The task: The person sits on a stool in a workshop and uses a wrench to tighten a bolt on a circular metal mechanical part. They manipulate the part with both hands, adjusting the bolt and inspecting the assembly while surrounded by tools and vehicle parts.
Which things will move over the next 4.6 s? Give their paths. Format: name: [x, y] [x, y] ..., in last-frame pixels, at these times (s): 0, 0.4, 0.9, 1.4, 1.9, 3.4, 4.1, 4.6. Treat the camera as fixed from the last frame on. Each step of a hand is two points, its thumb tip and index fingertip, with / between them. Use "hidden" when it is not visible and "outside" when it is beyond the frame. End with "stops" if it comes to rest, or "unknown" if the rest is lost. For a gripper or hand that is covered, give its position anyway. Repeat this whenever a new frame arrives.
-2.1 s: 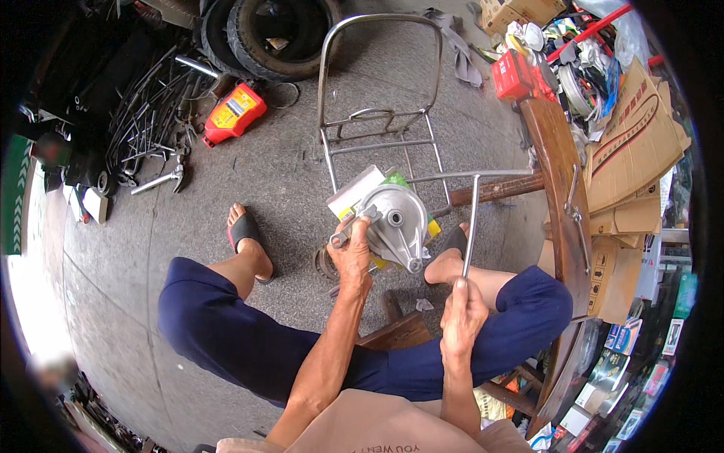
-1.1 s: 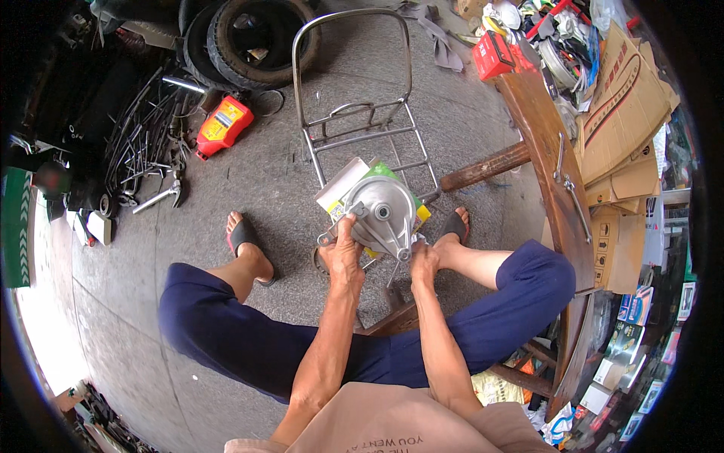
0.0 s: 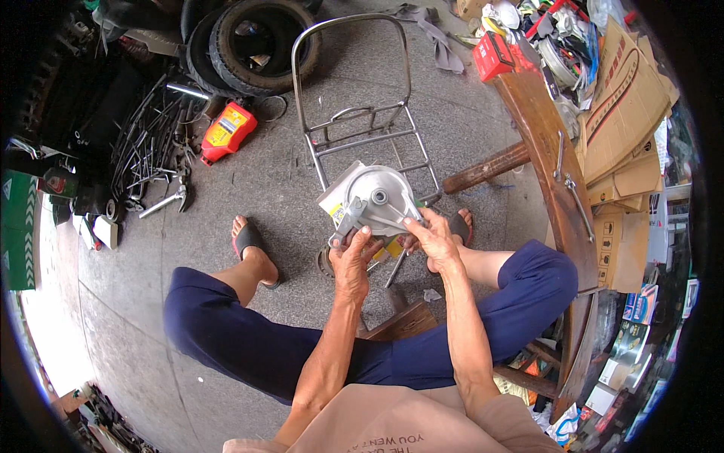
long combination wrench: [580, 212] [580, 212] [580, 212] [580, 212] [580, 212] [578, 196] [582, 218] [582, 226]
left hand: [363, 229]/[358, 222] [320, 223]/[333, 217] [365, 215]/[348, 199] [357, 215]/[347, 204] [361, 228]/[350, 221] [321, 215]/[307, 203] [332, 211]/[336, 214] [349, 217]/[352, 219]
right hand: [405, 221]/[403, 211] [404, 227]/[402, 222] [402, 230]/[399, 225] [394, 229]/[393, 226] [390, 233]/[391, 233] [577, 203]/[582, 194] [582, 220]/[587, 215] [570, 186]/[575, 181]

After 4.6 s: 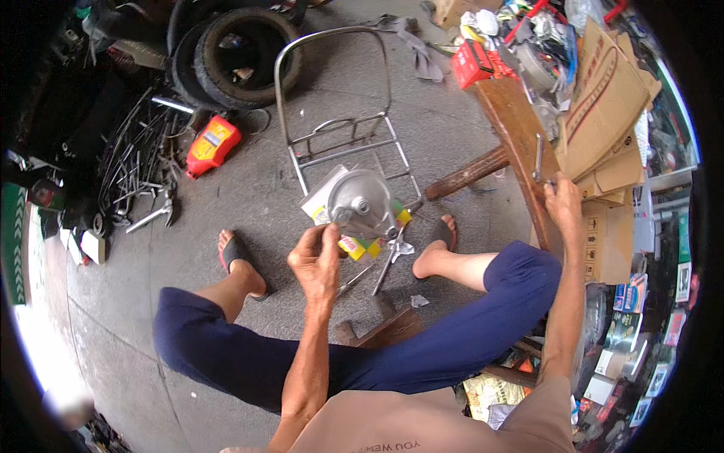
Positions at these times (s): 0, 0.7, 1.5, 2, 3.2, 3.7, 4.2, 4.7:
small metal bolt: [550, 182] [398, 237] [318, 209] [331, 211] stops
left hand: [335, 226]/[338, 228] [395, 263]/[389, 246] [309, 207]/[312, 205] [319, 210]/[324, 207] [330, 211]/[328, 207] [326, 210]/[322, 213] [333, 209]/[329, 211] [333, 207]/[327, 217]
right hand: [551, 185]/[556, 179] [421, 245]/[412, 225] [375, 242]/[370, 233] [364, 223]/[362, 222] [359, 214]/[357, 216] stops

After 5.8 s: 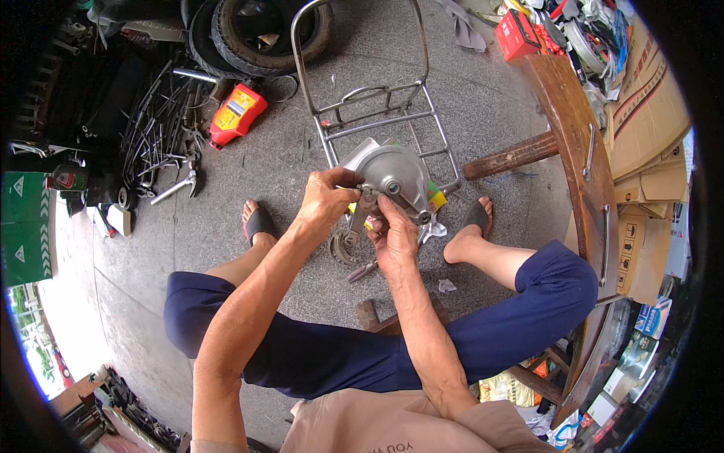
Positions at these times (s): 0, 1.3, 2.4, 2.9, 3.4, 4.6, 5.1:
round silver drum brake plate with lever arm: [391, 182] [390, 182] [391, 181] [393, 182] [395, 180] [403, 175] [404, 175]
right hand: [384, 195]/[381, 198] [382, 195]/[381, 197] [384, 195]/[380, 199] [382, 195]/[381, 201] [387, 195]/[386, 199] [397, 190]/[394, 196] [396, 194]/[393, 195]

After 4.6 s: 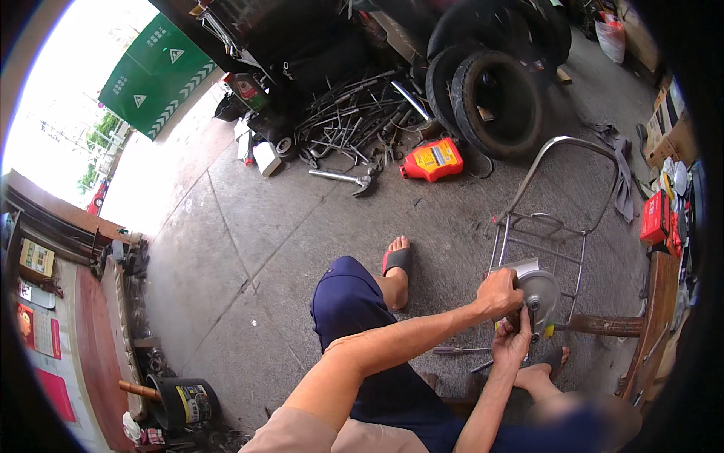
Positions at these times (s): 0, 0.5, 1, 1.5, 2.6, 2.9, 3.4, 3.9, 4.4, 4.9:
short combination wrench: [656, 344] [656, 344] [656, 344] [656, 344] [542, 313] [526, 313] [540, 314] stops
left hand: [517, 293]/[512, 286] [514, 293]/[509, 287] [503, 288]/[493, 284] [530, 261]/[533, 240] [515, 249]/[531, 293] [511, 247]/[528, 291] [516, 249]/[529, 292] [518, 252]/[530, 296] stops
right hand: [527, 307]/[521, 309] [525, 309]/[520, 308] [514, 304]/[508, 304] [637, 343]/[634, 345] [533, 326]/[536, 321] [515, 330]/[522, 326] [534, 328]/[538, 324] [527, 333]/[531, 327] stops

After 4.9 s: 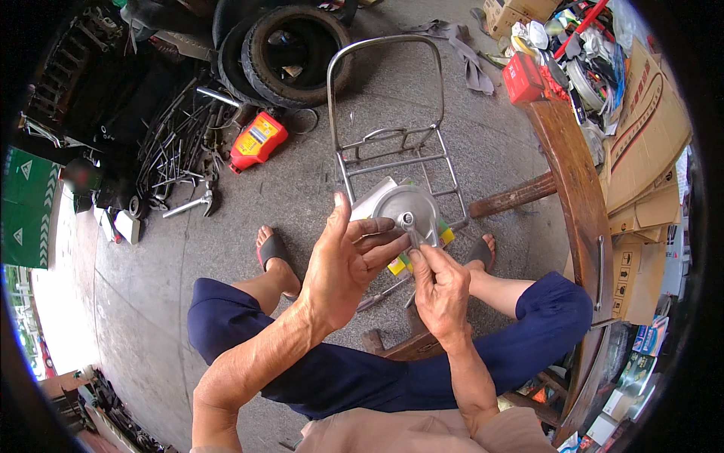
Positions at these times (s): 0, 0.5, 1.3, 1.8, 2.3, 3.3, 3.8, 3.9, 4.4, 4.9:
short combination wrench: [414, 239] [414, 242] [408, 253] [415, 248] [427, 247] [420, 246] [418, 244] [404, 255] [416, 246] [414, 238]
left hand: [334, 192]/[391, 224] [341, 199]/[395, 226] [331, 196]/[378, 210] [316, 194]/[375, 216] [301, 194]/[385, 216] [325, 197]/[389, 215] [321, 204]/[383, 214] [323, 204]/[382, 213] [344, 208]/[386, 205] [316, 194]/[385, 207]
right hand: [410, 261]/[410, 255] [413, 259]/[415, 257] [412, 267]/[416, 266] [413, 267]/[419, 263] [417, 263]/[424, 252] [422, 268]/[421, 262] [418, 263]/[420, 260] [413, 268]/[415, 264] [424, 263]/[422, 265] [415, 261]/[417, 258]

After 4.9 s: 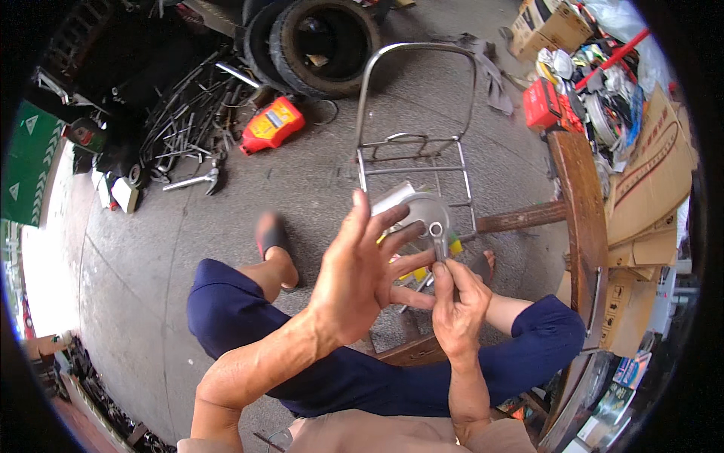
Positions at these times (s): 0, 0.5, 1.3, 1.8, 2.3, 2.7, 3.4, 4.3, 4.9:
short combination wrench: [440, 248] [439, 249] [433, 262] [434, 259] [429, 260] [415, 261] [375, 229] [384, 230] [385, 231]
long combination wrench: [595, 299] [595, 299] [595, 299] [595, 299] [595, 299] [595, 299] [596, 287] [474, 268] [417, 271]
left hand: [353, 191]/[409, 212] [349, 190]/[404, 213] [354, 191]/[417, 216] [332, 191]/[414, 219] [379, 216]/[404, 224] [405, 244]/[415, 248] [372, 238]/[376, 223] [378, 238]/[385, 224] [380, 236]/[384, 222]
right hand: [434, 270]/[435, 267] [433, 268]/[435, 267] [431, 279]/[432, 278] [436, 275]/[439, 272] [433, 285]/[431, 272] [447, 288]/[454, 271] [598, 298]/[607, 289] [484, 268]/[478, 260] [417, 278]/[422, 264]

